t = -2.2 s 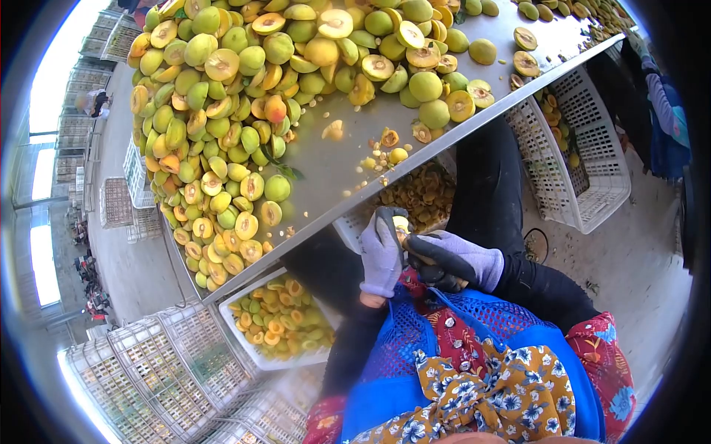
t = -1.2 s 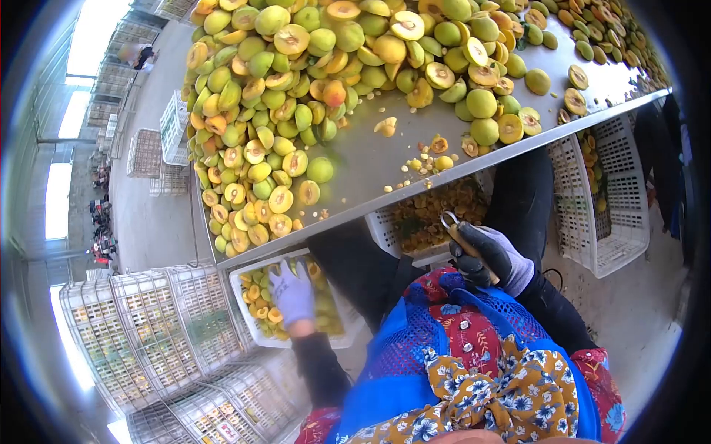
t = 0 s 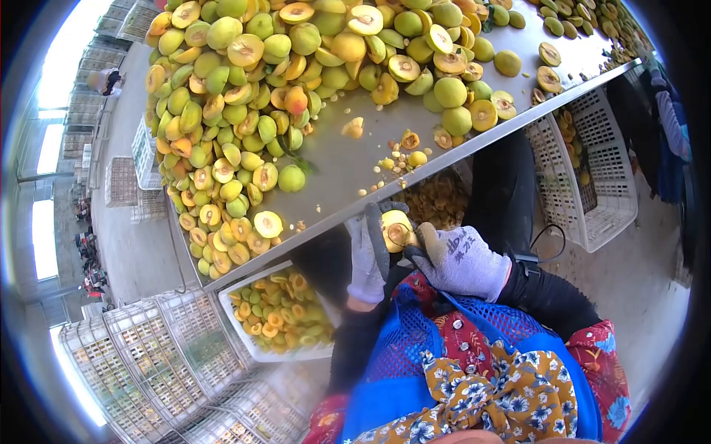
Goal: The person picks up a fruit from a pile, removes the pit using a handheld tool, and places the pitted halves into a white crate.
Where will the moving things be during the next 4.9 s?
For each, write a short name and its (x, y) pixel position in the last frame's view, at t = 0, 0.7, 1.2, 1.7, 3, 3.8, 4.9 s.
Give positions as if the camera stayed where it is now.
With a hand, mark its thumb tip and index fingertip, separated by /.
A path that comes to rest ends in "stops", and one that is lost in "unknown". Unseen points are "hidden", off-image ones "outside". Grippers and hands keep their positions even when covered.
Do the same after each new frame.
pitting tool with wooden handle: (412, 240) (436, 248) (432, 228) (427, 211) (420, 245) (443, 262) (431, 247)
yellow-green fruit half: (396, 231) (409, 222) hidden hidden hidden hidden hidden
green fruit half: (291, 178) (291, 178) (291, 178) (316, 178) (397, 225) (416, 234) hidden
left hand: (405, 235)/(392, 208) (392, 209)/(403, 205) (275, 269)/(261, 267) (311, 175)/(315, 168) (387, 223)/(386, 215) (403, 228)/(411, 220) (263, 178)/(242, 170)
right hand: (414, 257)/(429, 241) (429, 227)/(437, 251) (427, 238)/(434, 233) (430, 217)/(433, 230) (415, 250)/(417, 268) (431, 241)/(436, 265) (426, 228)/(427, 255)

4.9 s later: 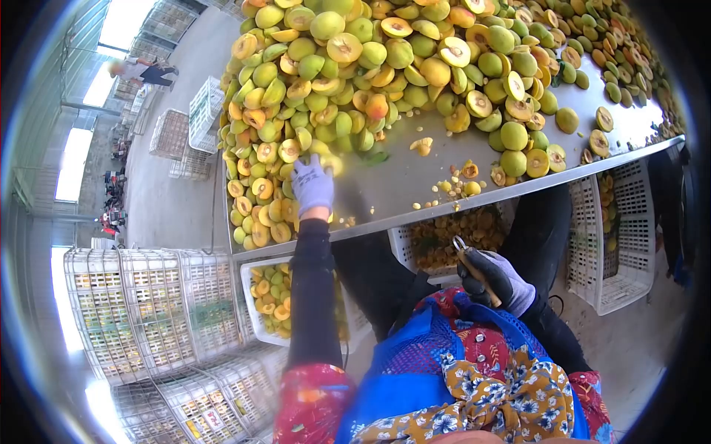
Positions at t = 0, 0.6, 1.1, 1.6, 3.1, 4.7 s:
pitting tool with wooden handle: (471, 266) (447, 236) (452, 250) (463, 251) (469, 262) (479, 283)
yellow-green fruit half: (324, 164) (427, 219) (440, 234) (453, 242) (461, 245) (469, 255)
left hand: (329, 168)/(310, 155) (399, 203)/(431, 207) (425, 227)/(429, 221) (456, 237)/(456, 226) (469, 246)/(460, 220) (462, 238)/(471, 244)
right hand: (472, 249)/(466, 273) (447, 254)/(455, 242) (447, 262)/(451, 257) (462, 265)/(471, 261) (468, 274)/(469, 273) (476, 264)/(474, 287)

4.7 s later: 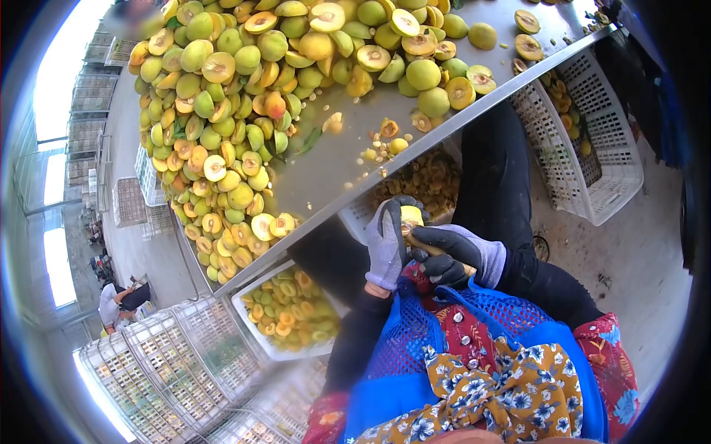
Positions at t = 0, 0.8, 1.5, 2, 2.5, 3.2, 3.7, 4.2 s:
pitting tool with wooden handle: (429, 248) (425, 230) (388, 221) (385, 224) (390, 235) (416, 247) (418, 245) (416, 225)
yellow-green fruit half: (410, 220) (309, 276) hidden hidden hidden hidden hidden hidden
yellow fruit half: (282, 225) (282, 225) (299, 197) (364, 222) (373, 228) (392, 225) (399, 222) hidden
left hand: (393, 205)/(411, 206) (298, 266)/(300, 261) (300, 202)/(288, 198) (387, 229)/(357, 201) (351, 219)/(365, 207) (386, 218)/(396, 206) (412, 224)/(400, 204) (285, 276)/(276, 277)
right hand: (419, 227)/(424, 253) (415, 212)/(424, 239) (389, 237)/(394, 232) (387, 241)/(400, 226) (389, 251)/(399, 242) (408, 227)/(416, 252) (414, 226)/(421, 249) (408, 216)/(409, 232)

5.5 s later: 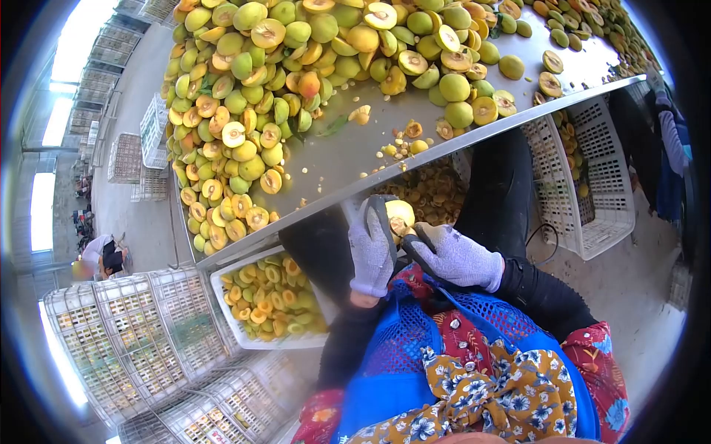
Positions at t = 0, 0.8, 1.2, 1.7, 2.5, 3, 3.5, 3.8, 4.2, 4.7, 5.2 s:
pitting tool with wooden handle: (410, 232) (433, 236) (431, 226) (450, 193) (413, 204) (387, 202) (394, 208) (419, 217) (423, 220) (430, 209) (427, 208)
pale yellow fruit half: (399, 216) (420, 209) (421, 194) (403, 204) hidden hidden hidden hidden hidden hidden hidden
yellow-green fruit half: (270, 181) (270, 181) (270, 181) (270, 181) (283, 166) (362, 184) (377, 185) (394, 184) (404, 188) (345, 211) hidden
left hand: (389, 211)/(387, 202) (398, 188)/(423, 198) (405, 179)/(419, 184) (407, 206)/(401, 190) (289, 170)/(275, 171) (335, 174)/(373, 174) (365, 188)/(378, 181) (373, 183)/(401, 179) (380, 182)/(408, 179) (342, 212)/(343, 201) (273, 145)/(256, 140)
right hand: (409, 250)/(419, 242) (429, 219)/(436, 240) (429, 206)/(432, 230) (453, 172)/(448, 209) (411, 214)/(415, 216) (390, 219)/(401, 207) (392, 217)/(396, 225) (413, 198)/(418, 219) (420, 201)/(421, 223) (430, 204)/(418, 215) (429, 216)/(428, 209)

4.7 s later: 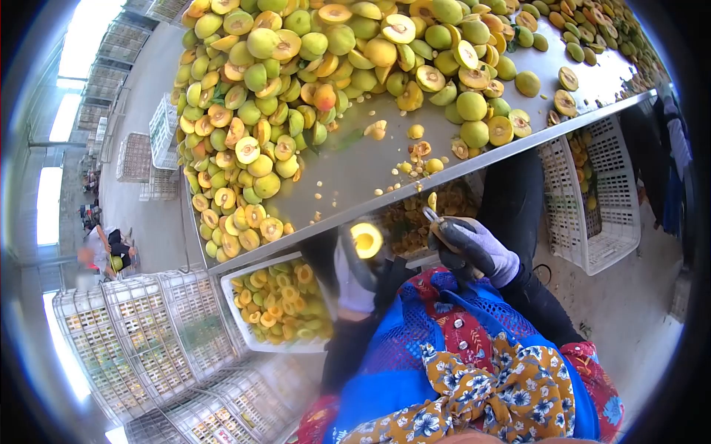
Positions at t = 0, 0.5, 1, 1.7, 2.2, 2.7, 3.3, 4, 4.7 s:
pitting tool with wooden handle: (444, 235) (441, 230) (435, 224) (423, 238) (425, 243) (425, 244) (448, 255) (444, 240) (465, 235)
yellow-green fruit half: hidden hidden (332, 179) (401, 228) (412, 231) (413, 231) (430, 231) hidden hidden
orange fruit half: hidden hidden hidden (306, 197) (306, 197) (306, 197) (306, 197) (306, 197) (340, 205)
left hand: (360, 235)/(360, 223) (288, 159)/(270, 153) (348, 199)/(330, 160) (412, 236)/(407, 211) (412, 222)/(418, 210) (404, 210)/(420, 210) (423, 214)/(440, 220) (275, 243)/(262, 241) (337, 203)/(336, 191)
right hand: (445, 231)/(433, 240) (442, 238)/(441, 230) (437, 237)/(441, 229) (425, 253)/(436, 240) (423, 256)/(432, 245) (426, 243)/(424, 267) (446, 235)/(449, 256) (438, 228)/(431, 232) (450, 214)/(447, 230)

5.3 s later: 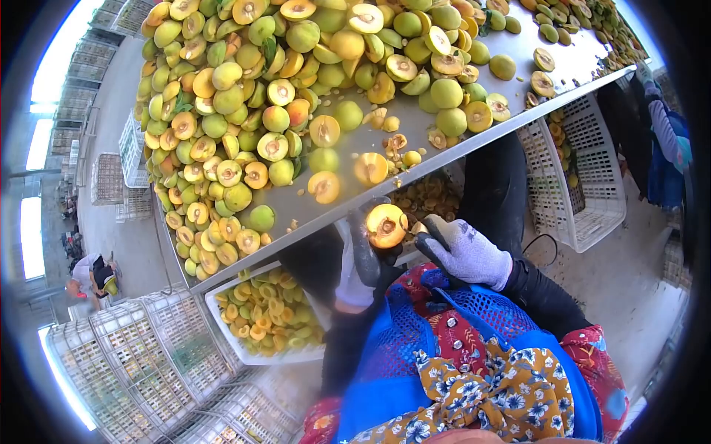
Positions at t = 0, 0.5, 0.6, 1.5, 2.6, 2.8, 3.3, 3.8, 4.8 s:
pitting tool with wooden handle: (420, 229) (416, 236) (416, 238) (411, 241) (444, 256) (442, 258) (438, 243) (415, 217) (419, 235)
orange fruit half: (386, 225) (386, 220) (386, 222) (398, 232) (422, 227) (419, 222) hidden hidden hidden
yellow-orange fruit half: (323, 186) (323, 186) (323, 186) (323, 186) (323, 186) (323, 186) (323, 186) (349, 195) (415, 222)
left hand: (351, 211)/(382, 203) (376, 224)/(380, 198) (363, 220)/(374, 197) (393, 222)/(398, 207) (415, 213)/(431, 215) (395, 203)/(420, 202) (266, 264)/(245, 265) (352, 189)/(345, 177) (393, 211)/(392, 201)
right hand: (419, 246)/(429, 235) (420, 250)/(430, 244) (420, 251)/(427, 245) (410, 249)/(412, 251) (432, 233)/(439, 255) (436, 236)/(432, 266) (432, 219)/(414, 240) (419, 238)/(425, 226) (419, 257)/(429, 238)

